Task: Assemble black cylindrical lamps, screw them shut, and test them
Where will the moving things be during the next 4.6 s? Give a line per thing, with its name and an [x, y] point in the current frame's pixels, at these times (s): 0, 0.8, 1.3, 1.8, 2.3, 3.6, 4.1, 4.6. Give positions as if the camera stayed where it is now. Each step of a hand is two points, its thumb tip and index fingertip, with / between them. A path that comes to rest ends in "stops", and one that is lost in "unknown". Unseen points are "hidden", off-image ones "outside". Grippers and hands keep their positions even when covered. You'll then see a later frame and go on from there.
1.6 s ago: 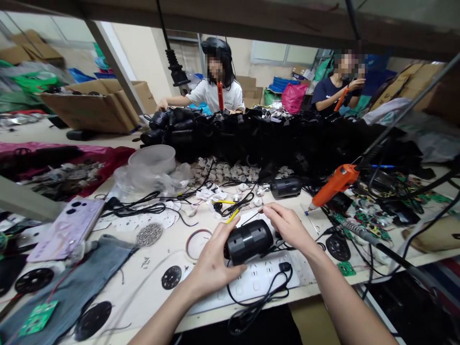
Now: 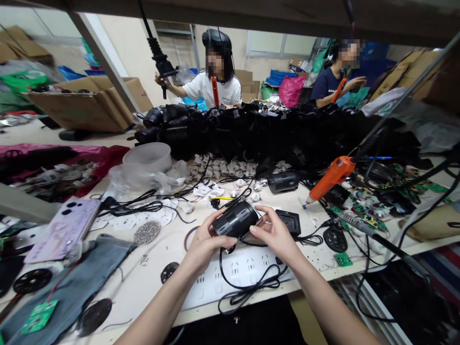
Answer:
black cylindrical lamp with cord: [234, 221] [240, 225] [240, 226] [240, 224] [243, 229] [248, 229] stops
left hand: [233, 239]/[227, 211] [232, 232]/[234, 227] [231, 231]/[234, 226] [230, 227]/[233, 225] [237, 244]/[237, 219] [231, 241]/[237, 218] [141, 268]/[136, 268] [148, 268]/[143, 268]
right hand: [250, 227]/[254, 209] [250, 215]/[257, 207] [246, 223]/[248, 205] [250, 226]/[250, 210] [257, 243]/[256, 239] [257, 235]/[248, 215] stops

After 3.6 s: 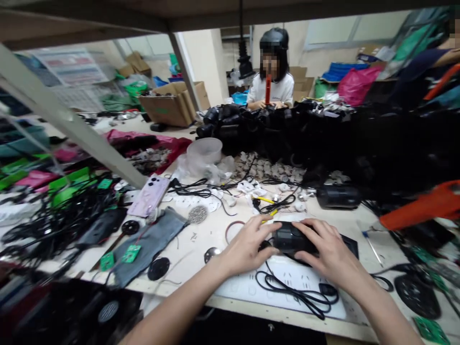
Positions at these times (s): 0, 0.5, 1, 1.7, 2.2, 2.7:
black cylindrical lamp with cord: [289, 239] [294, 239] [291, 238] [292, 238] [294, 241] [300, 236]
left hand: [272, 246]/[280, 224] [191, 242]/[188, 241] [196, 245]/[192, 243] [209, 233]/[206, 237] [298, 225]/[297, 226] [297, 220]/[292, 226]
right hand: [298, 248]/[291, 223] [298, 247]/[293, 222] [297, 246]/[290, 223] [297, 246]/[291, 223] [298, 253]/[294, 223] [387, 202]/[409, 199]

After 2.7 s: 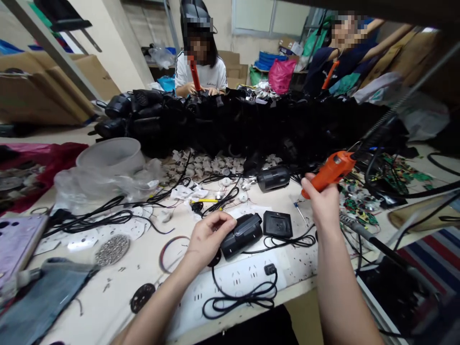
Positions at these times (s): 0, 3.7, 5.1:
orange electric screwdriver: [328, 173] [282, 201] [293, 235]
left hand: [236, 220]/[234, 227] [238, 254]/[243, 222] [141, 270]/[139, 271]
right hand: [305, 179]/[318, 172] [228, 211]/[238, 198] [263, 222]/[271, 212]

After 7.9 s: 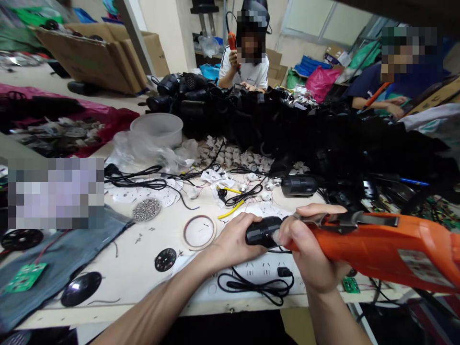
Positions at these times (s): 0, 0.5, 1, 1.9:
black cylindrical lamp with cord: [264, 232] [263, 231] [263, 230] [247, 271]
orange electric screwdriver: hidden hidden [366, 223] [379, 200]
left hand: [264, 248]/[264, 226] [265, 248]/[263, 223] [264, 245]/[261, 222] [242, 287]/[244, 253]

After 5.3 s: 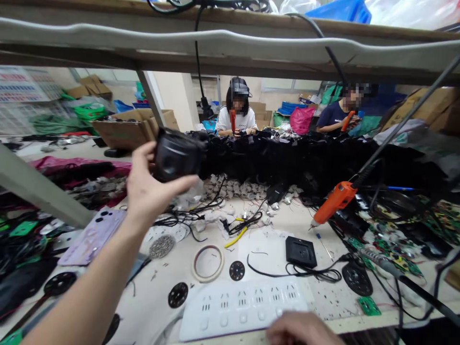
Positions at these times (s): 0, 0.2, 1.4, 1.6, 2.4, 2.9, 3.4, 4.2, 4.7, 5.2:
black cylindrical lamp with cord: [178, 156] [253, 243] [267, 246] [267, 244] [272, 245] [271, 243] [274, 246] [274, 246] [258, 251] [257, 250]
orange electric screwdriver: [334, 203] [334, 203] [335, 199] [328, 200] [312, 227] [302, 227] [308, 204] [315, 206] [270, 206] [270, 217]
left hand: [195, 173]/[161, 141] [233, 245]/[255, 233] [261, 265]/[267, 235] [269, 264]/[266, 232] [281, 263]/[272, 237] [276, 250]/[269, 239] [280, 261]/[270, 239] [275, 262]/[273, 232] [260, 268]/[255, 233] [260, 266]/[254, 235]
right hand: [279, 310]/[272, 300] [285, 232]/[267, 227] [319, 195]/[330, 193] [306, 202]/[322, 193] [338, 237]/[294, 213] [326, 236]/[286, 227] [337, 214]/[295, 206] [341, 218]/[295, 206] [296, 211]/[262, 207] unknown

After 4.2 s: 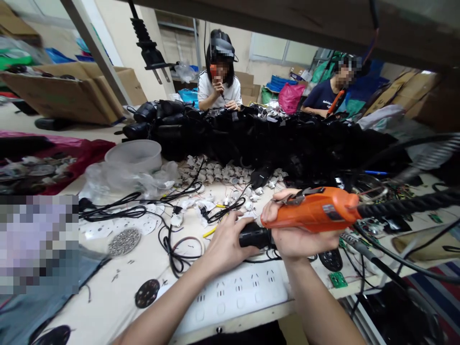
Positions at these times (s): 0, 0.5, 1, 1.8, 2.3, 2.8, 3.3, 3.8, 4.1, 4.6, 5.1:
black cylindrical lamp with cord: [255, 236] [239, 242] [237, 241] [234, 240] [244, 237] [247, 233] [246, 234] [243, 233] stops
orange electric screwdriver: [313, 210] [249, 208] [248, 225] [246, 257] [310, 234] [319, 193] [331, 196] stops
left hand: [256, 251]/[255, 220] [240, 258]/[235, 223] [240, 257]/[234, 225] [238, 252]/[236, 231] [244, 252]/[236, 233] [242, 251]/[232, 225] [238, 254]/[229, 228] [238, 252]/[227, 228] [240, 252]/[226, 228] [235, 254]/[232, 223] [231, 253]/[230, 225]
right hand: [337, 217]/[282, 200] [283, 207]/[242, 200] unknown

